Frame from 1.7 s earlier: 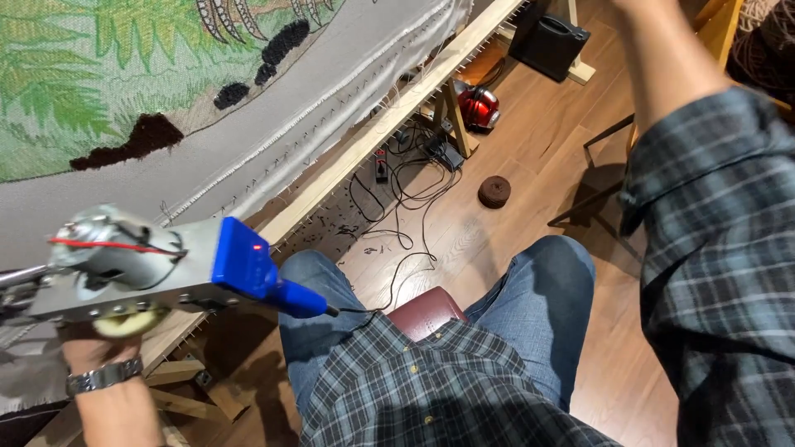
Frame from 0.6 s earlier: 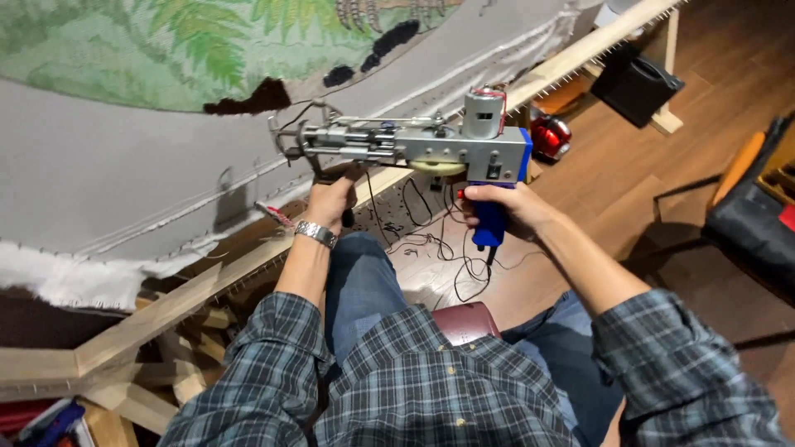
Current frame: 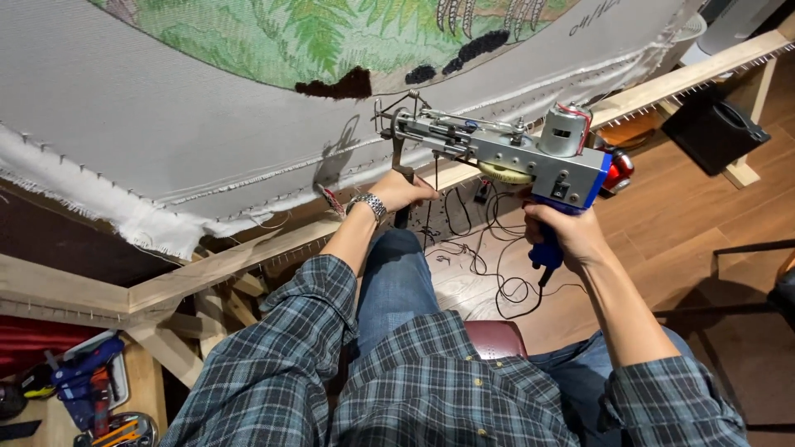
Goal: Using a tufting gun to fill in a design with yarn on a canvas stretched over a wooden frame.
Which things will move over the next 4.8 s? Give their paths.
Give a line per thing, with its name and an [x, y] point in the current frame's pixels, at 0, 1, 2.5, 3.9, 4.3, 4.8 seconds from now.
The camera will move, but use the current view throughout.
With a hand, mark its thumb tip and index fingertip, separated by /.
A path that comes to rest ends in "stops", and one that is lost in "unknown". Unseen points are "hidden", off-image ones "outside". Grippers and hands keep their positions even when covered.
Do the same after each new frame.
silver and blue tufting gun: [509, 156] [493, 161] [453, 144] [518, 161] [509, 164] [492, 163]
left hand: [437, 197]/[432, 195] [437, 168]/[430, 165] [380, 127]/[369, 144] [455, 144]/[455, 155] [442, 174]/[441, 179] [434, 175]/[423, 183]
right hand: [522, 209]/[530, 215] [507, 209]/[515, 208] [461, 192]/[466, 206] [529, 223]/[531, 216] [523, 227]/[526, 220] [507, 227]/[518, 216]

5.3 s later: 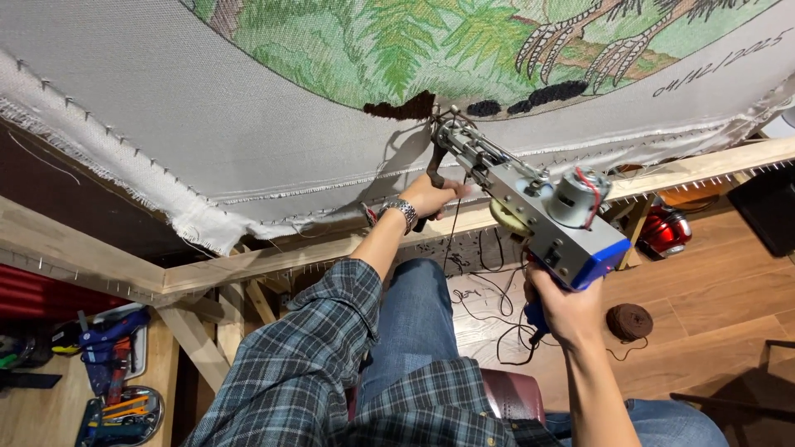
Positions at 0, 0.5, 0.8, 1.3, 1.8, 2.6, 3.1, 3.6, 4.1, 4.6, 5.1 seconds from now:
silver and blue tufting gun: [524, 205] [515, 194] [514, 186] [516, 181] [523, 174] [594, 228] [574, 226] [554, 221] [544, 211] [519, 190] [524, 185]
left hand: [468, 194]/[461, 194] [437, 170]/[425, 190] [436, 160]/[422, 185] [435, 153]/[422, 177] [439, 144]/[419, 171] [522, 196]/[513, 202] [508, 215]/[503, 220] [499, 218]/[488, 224] [493, 208]/[488, 207] [473, 175]/[464, 170] [474, 166]/[464, 154]
right hand: [536, 269]/[537, 279] [531, 255]/[536, 263] [527, 253]/[528, 267] [530, 247]/[532, 264] [534, 245]/[534, 259] [601, 307]/[599, 281] [584, 308]/[582, 287] [564, 296]/[563, 281] [550, 283]/[551, 288] [536, 259]/[531, 265] [538, 252]/[535, 265]

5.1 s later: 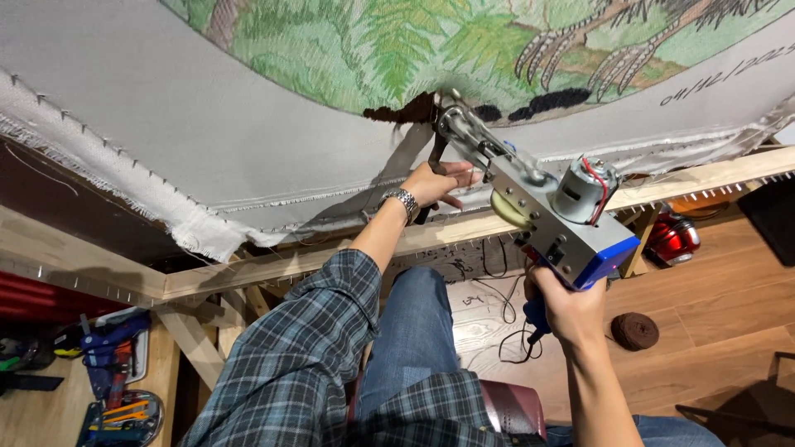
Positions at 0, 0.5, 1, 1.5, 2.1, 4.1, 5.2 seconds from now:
silver and blue tufting gun: [528, 199] [537, 186] [570, 217] [614, 254] [593, 257] [480, 258] [575, 238]
left hand: [477, 177]/[467, 163] [477, 172]/[471, 157] [507, 197]/[504, 178] [543, 230]/[537, 235] [512, 229]/[508, 237] [431, 238]/[422, 241] [490, 232]/[484, 237]
right hand: [541, 270]/[538, 283] [544, 267]/[541, 285] [575, 297]/[577, 301] [631, 342]/[629, 313] [631, 356]/[625, 312] unknown

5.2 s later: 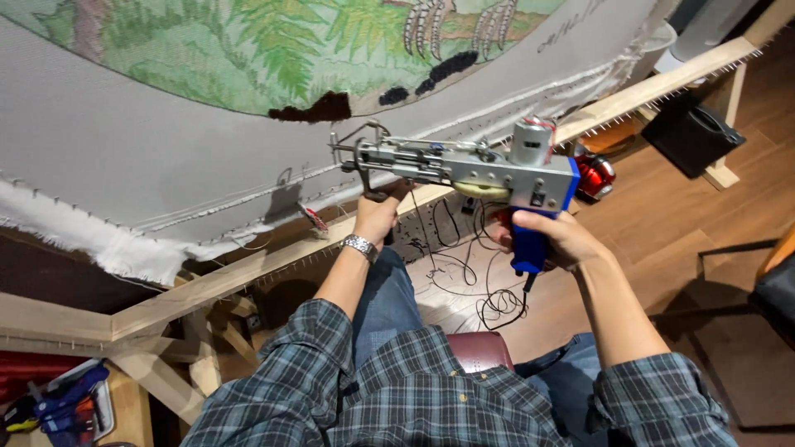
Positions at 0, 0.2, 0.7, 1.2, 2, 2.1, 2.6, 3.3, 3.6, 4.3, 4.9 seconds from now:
silver and blue tufting gun: [478, 174] [489, 182] [477, 187] [468, 182] [432, 167] [433, 165] [431, 158] [439, 152] [468, 168] [510, 198] [540, 205]
left hand: [409, 188]/[406, 195] [416, 191]/[413, 194] [419, 186]/[414, 183] [413, 180]/[407, 176] [382, 160]/[377, 160] [381, 159]/[376, 157] [384, 147]/[378, 142] [387, 146]/[382, 133] [410, 160]/[413, 155] [427, 187]/[441, 187] [452, 196]/[455, 199]
right hand: [510, 221]/[504, 213] [502, 223]/[509, 239] [492, 239]/[497, 246] [486, 230]/[490, 241] [443, 216]/[449, 219] [443, 216]/[448, 220] [438, 208]/[438, 212] [446, 204]/[449, 216] [470, 224]/[477, 234] [517, 261]/[524, 259] [545, 270]/[560, 273]

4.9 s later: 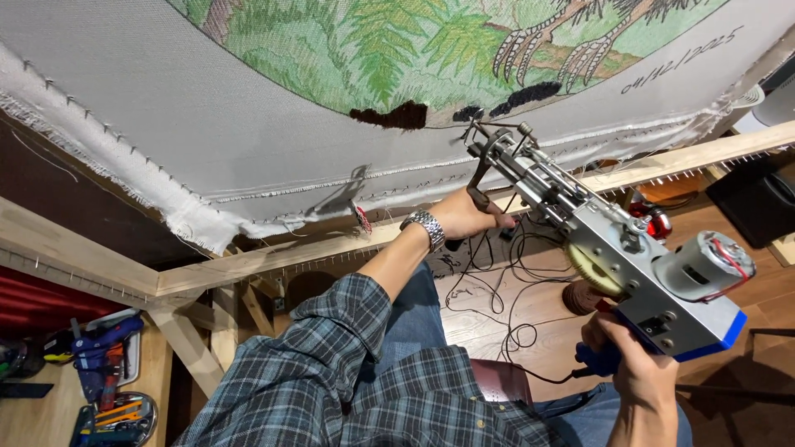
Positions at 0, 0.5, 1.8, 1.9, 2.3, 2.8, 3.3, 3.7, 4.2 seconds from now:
silver and blue tufting gun: [606, 248] [552, 226] [500, 180] [500, 178] [503, 175] [508, 166] [548, 207] [593, 233] [612, 237]
left hand: [512, 222]/[512, 225] [484, 211]/[488, 210] [452, 168]/[448, 170] [450, 166]/[445, 167] [453, 160]/[445, 156] [458, 148]/[450, 145] [488, 181]/[481, 178] [520, 198]/[516, 205] [463, 183]/[463, 164]
right hand: [600, 316]/[616, 323] [548, 294]/[553, 290] [504, 236]/[500, 233] [503, 234]/[500, 233] [505, 233]/[499, 229] [513, 226]/[510, 223] [543, 265]/[546, 271] [587, 300]/[596, 299] [605, 308]/[610, 313]

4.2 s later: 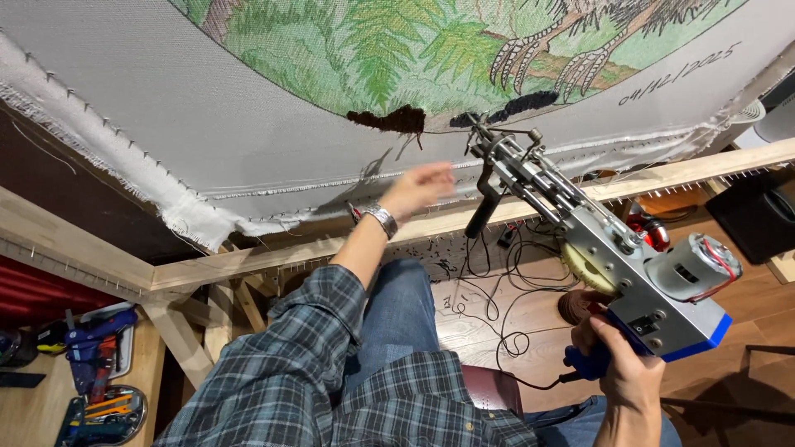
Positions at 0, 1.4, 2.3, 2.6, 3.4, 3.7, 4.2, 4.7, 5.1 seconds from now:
silver and blue tufting gun: [602, 246] [580, 244] [576, 245] [576, 245] [575, 246] [576, 248] [576, 249] [582, 253] [587, 253]
left hand: [458, 188]/[458, 169] [413, 151]/[414, 150] [420, 153]/[422, 154] [424, 158]/[425, 157] [448, 221]/[453, 191] [488, 234]/[494, 210] [493, 234]/[482, 238] [494, 236]/[494, 229] [487, 236]/[466, 241]
right hand: [594, 316]/[599, 322] [576, 314]/[585, 307] [570, 315]/[580, 304] [571, 315]/[574, 300] [571, 316]/[582, 306] [572, 319]/[579, 319] [577, 320]/[584, 324] [583, 319]/[595, 330] [586, 315]/[594, 319]

